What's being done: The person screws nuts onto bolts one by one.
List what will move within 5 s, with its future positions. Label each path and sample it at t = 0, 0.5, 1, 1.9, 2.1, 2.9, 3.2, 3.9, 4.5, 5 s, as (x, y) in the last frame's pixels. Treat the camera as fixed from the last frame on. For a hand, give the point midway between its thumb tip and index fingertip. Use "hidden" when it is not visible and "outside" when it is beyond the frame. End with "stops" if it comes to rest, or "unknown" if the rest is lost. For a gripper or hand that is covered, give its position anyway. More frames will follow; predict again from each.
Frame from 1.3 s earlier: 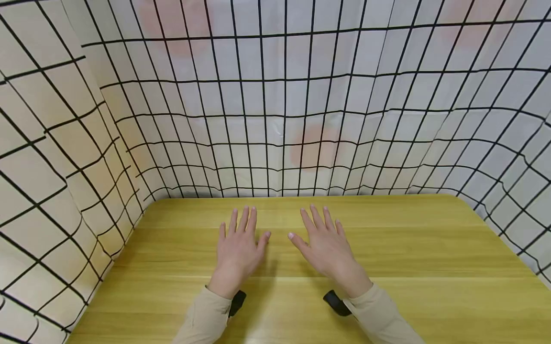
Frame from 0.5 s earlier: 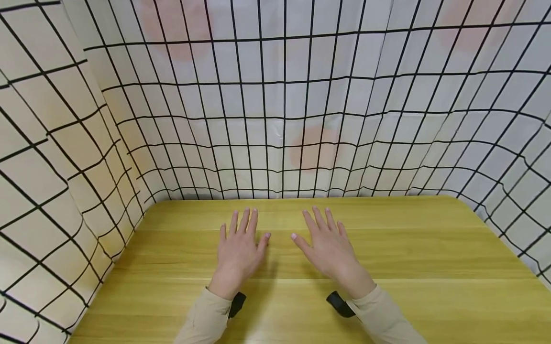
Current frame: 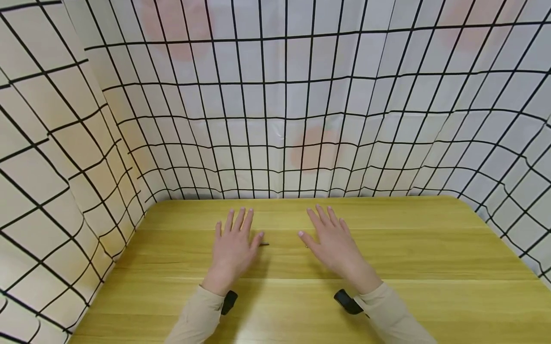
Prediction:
small metal bolt: (263, 245) (263, 245) (263, 245) (263, 245) (263, 245) (264, 244) (264, 244) (264, 244) (263, 237) (262, 227)
right hand: (314, 219) (318, 220) (320, 224) (317, 230) (317, 233) (315, 242) stops

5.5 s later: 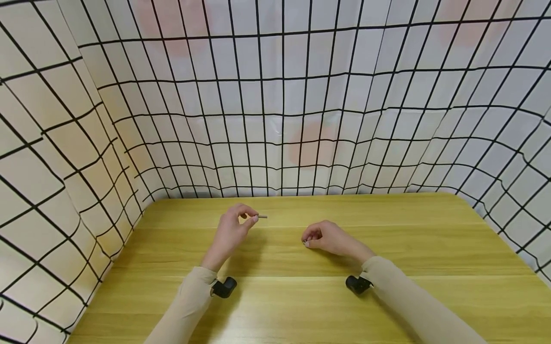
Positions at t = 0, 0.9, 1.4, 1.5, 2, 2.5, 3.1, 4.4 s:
small metal bolt: (262, 217) (261, 208) (262, 207) (263, 206) (267, 205) (269, 205) (275, 205) (279, 208)
small metal nut: (305, 241) (302, 225) (301, 214) (300, 212) (297, 205) (292, 202) (285, 204) (284, 207)
left hand: (269, 215) (268, 208) (270, 207) (270, 206) (273, 205) (277, 204) (282, 205) (285, 207)
right hand: (314, 241) (311, 225) (310, 214) (310, 212) (307, 205) (301, 202) (295, 203) (295, 207)

